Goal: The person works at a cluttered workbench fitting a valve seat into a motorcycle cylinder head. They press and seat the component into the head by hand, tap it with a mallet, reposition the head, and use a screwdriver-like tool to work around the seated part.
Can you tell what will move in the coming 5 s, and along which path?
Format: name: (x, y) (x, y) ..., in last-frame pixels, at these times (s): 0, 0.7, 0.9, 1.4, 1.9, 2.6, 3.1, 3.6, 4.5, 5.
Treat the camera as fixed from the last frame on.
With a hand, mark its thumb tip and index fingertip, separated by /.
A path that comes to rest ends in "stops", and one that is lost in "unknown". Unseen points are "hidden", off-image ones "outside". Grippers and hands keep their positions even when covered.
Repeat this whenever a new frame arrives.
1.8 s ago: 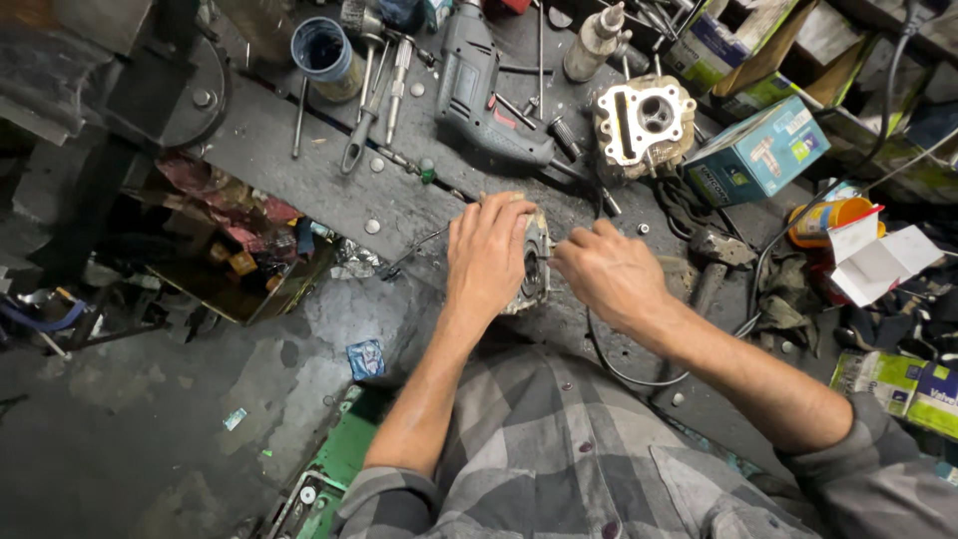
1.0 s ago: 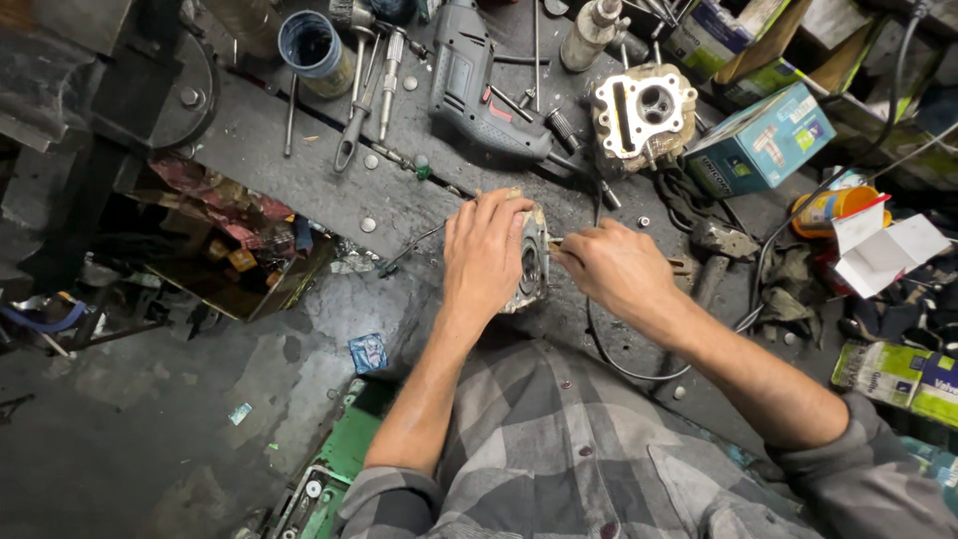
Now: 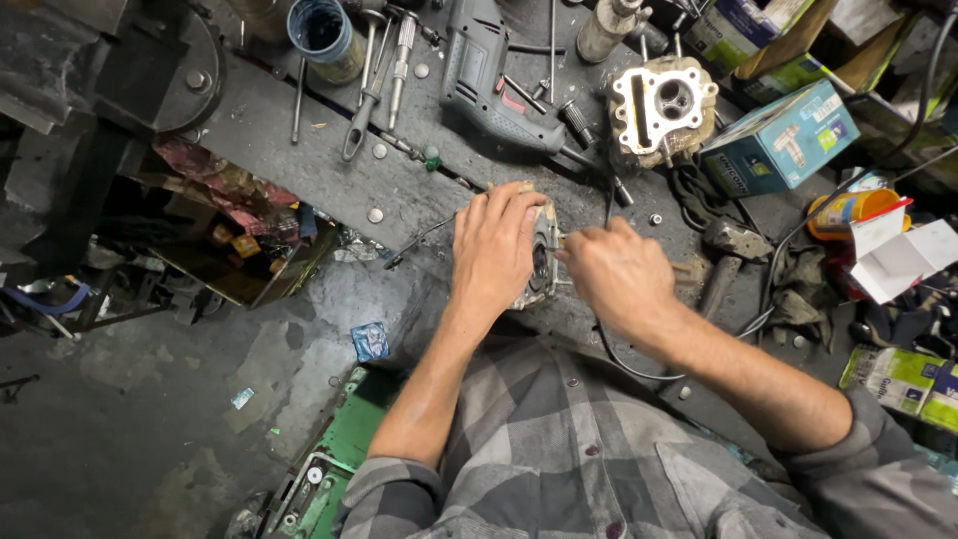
finned metal motorcycle cylinder head: (531, 255) (528, 245) (527, 240) (522, 228) (534, 243) (537, 268) (535, 269) (529, 264) stops
yellow-handled screwdriver-like tool: (623, 262) (616, 246) (612, 234) (611, 225) (625, 250) (584, 350) (575, 364) (574, 349) (594, 318) (597, 319)
left hand: (531, 215)/(538, 198) (525, 198)/(532, 183) (522, 193)/(531, 179) (519, 173)/(527, 162) (533, 201)/(542, 189) (535, 263)/(541, 222) (521, 273)/(530, 253) (513, 262)/(521, 241) (507, 258)/(518, 246) (503, 250)/(505, 211)
right hand: (556, 259)/(585, 258) (554, 244)/(578, 241) (551, 241)/(576, 239) (548, 225)/(559, 219) (566, 244)/(580, 237) (561, 304)/(567, 307) (545, 311)/(555, 321) (540, 303)/(550, 311) (544, 289)/(556, 291) (558, 262)/(552, 272)

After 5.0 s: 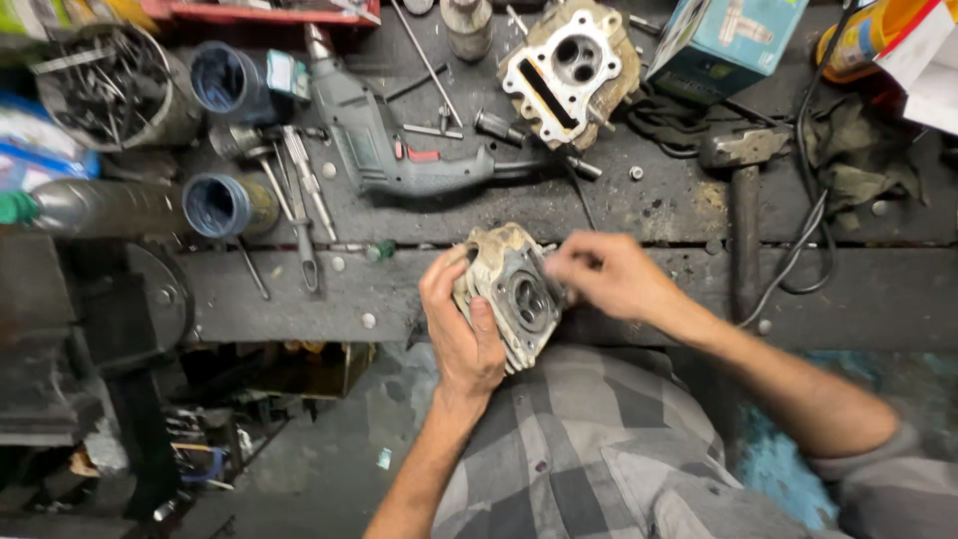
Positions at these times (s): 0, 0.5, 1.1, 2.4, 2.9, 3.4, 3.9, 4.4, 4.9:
yellow-handled screwdriver-like tool: (618, 297) (623, 296) (619, 261) (614, 248) (608, 242) (624, 257) (624, 257) (629, 263) (632, 253)
left hand: (482, 295)/(461, 260) (493, 281)/(480, 259) (495, 276)/(483, 258) (493, 269)/(491, 252) (493, 268)/(492, 251) (494, 271)/(497, 253) (496, 273)/(498, 255) (494, 270)/(497, 253) (494, 265)/(495, 249)
right hand: (548, 264)/(551, 270) (556, 307)/(575, 300) (561, 293)/(572, 272) (567, 269)/(562, 264) (572, 266)/(574, 259) (563, 291)/(567, 264) (557, 286)/(569, 264) (560, 292)/(581, 277) (564, 286)/(581, 265)

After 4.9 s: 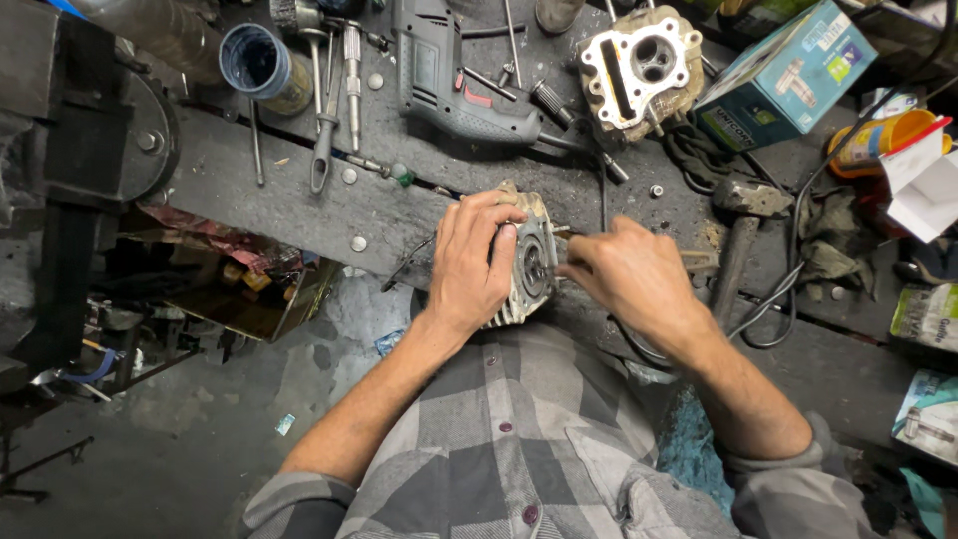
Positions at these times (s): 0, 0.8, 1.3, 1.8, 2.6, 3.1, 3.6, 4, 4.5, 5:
yellow-handled screwdriver-like tool: (632, 265) (682, 239) (654, 266) (623, 272) (620, 263) (624, 262) (619, 272) (622, 267) (623, 266) (619, 253)
right hand: (560, 276)/(581, 263) (692, 218)/(669, 189) (622, 208)/(621, 212) (565, 254)/(566, 259) (564, 270)/(564, 266) (570, 264)/(568, 261) (560, 261)/(563, 253) (567, 258)/(567, 257) (565, 268)/(561, 267) (564, 241)/(568, 259)

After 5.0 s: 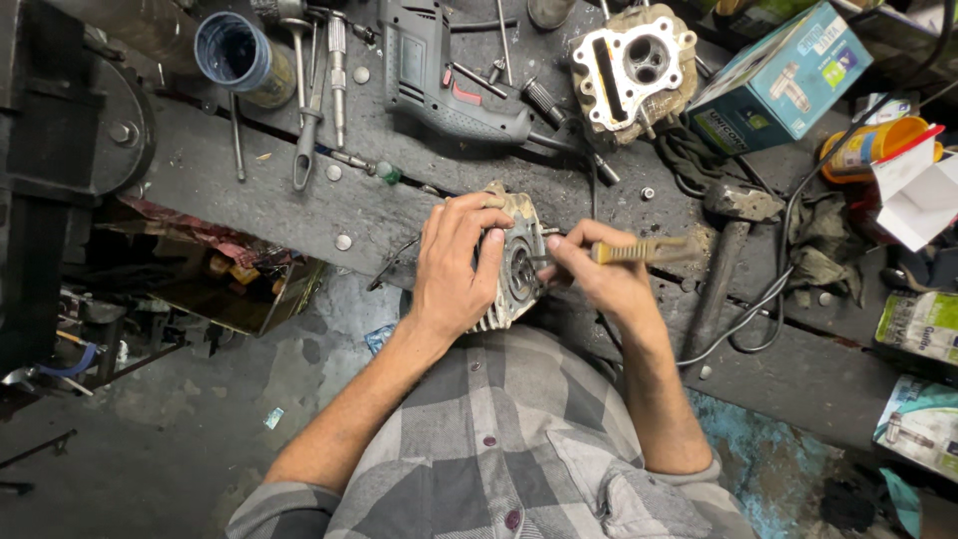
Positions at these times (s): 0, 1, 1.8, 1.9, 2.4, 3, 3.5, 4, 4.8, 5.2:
yellow-handled screwdriver-like tool: (609, 253) (610, 260) (628, 265) (617, 272) (608, 287) (611, 292) (616, 270) (606, 256) (592, 242) (617, 267)
right hand: (555, 240)/(558, 259) (551, 251)/(559, 267) (574, 246)/(575, 255) (558, 272)/(561, 274) (556, 268)/(558, 280) (558, 270)/(560, 280) (556, 262)/(564, 281) (549, 250)/(566, 272) (530, 268)/(553, 290) (566, 258)/(575, 282)

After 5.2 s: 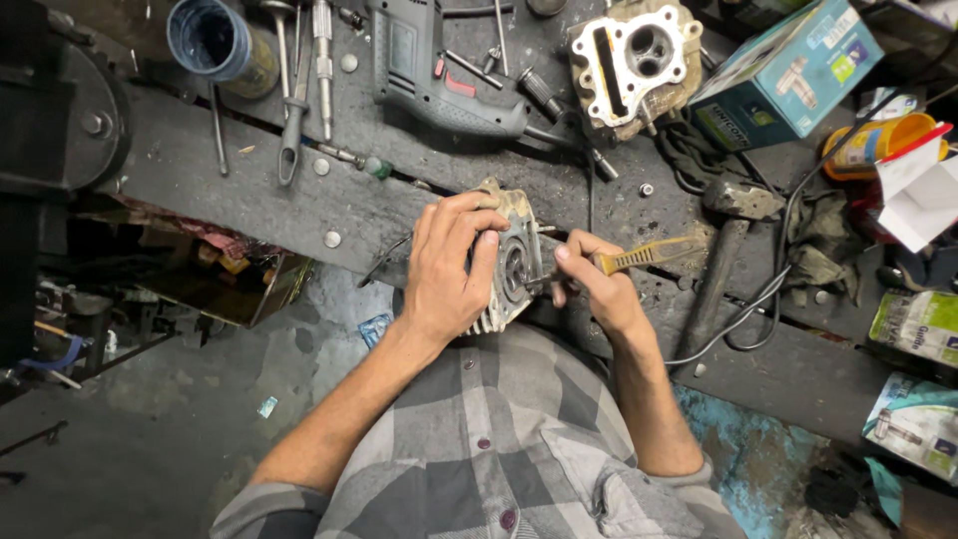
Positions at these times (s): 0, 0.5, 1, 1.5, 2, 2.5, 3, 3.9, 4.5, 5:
yellow-handled screwdriver-like tool: (614, 262) (588, 284) (565, 270) (608, 281) (613, 265) (612, 249) (611, 262) (608, 253) (612, 251) (610, 270)
right hand: (562, 252)/(571, 276) (537, 258)/(558, 270) (522, 247)/(546, 260) (552, 256)/(560, 275) (553, 249)/(561, 267) (549, 240)/(560, 259) (558, 242)/(556, 258) (552, 230)/(552, 248) (559, 225)/(559, 236) (551, 249)/(547, 256)

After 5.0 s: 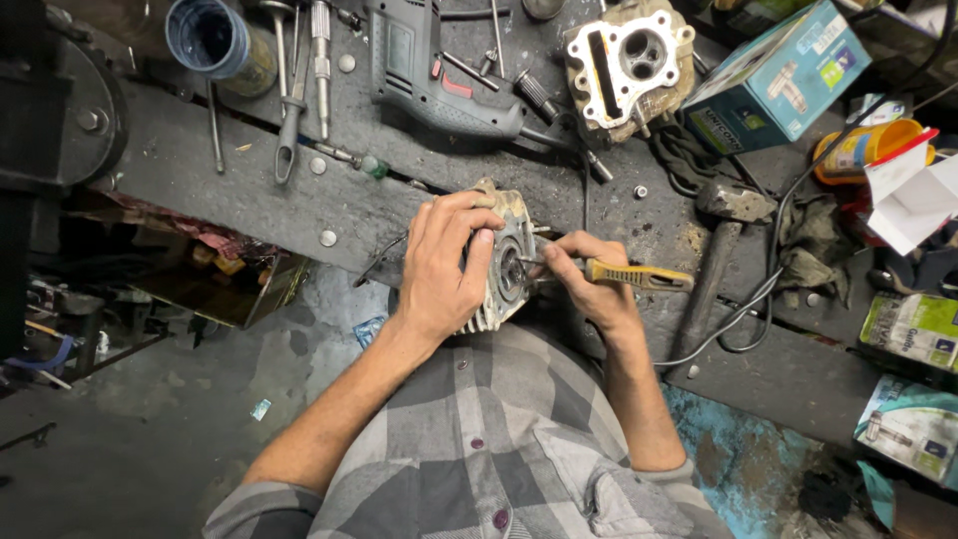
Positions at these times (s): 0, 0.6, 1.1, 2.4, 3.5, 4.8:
yellow-handled screwdriver-like tool: (605, 271) (606, 250) (605, 244) (617, 267) (604, 279) (617, 266)
right hand: (546, 250)/(542, 258) (547, 231)/(547, 247) (539, 235)/(544, 252) (558, 245)/(564, 256) (544, 260)/(558, 264) (556, 247)/(554, 255)

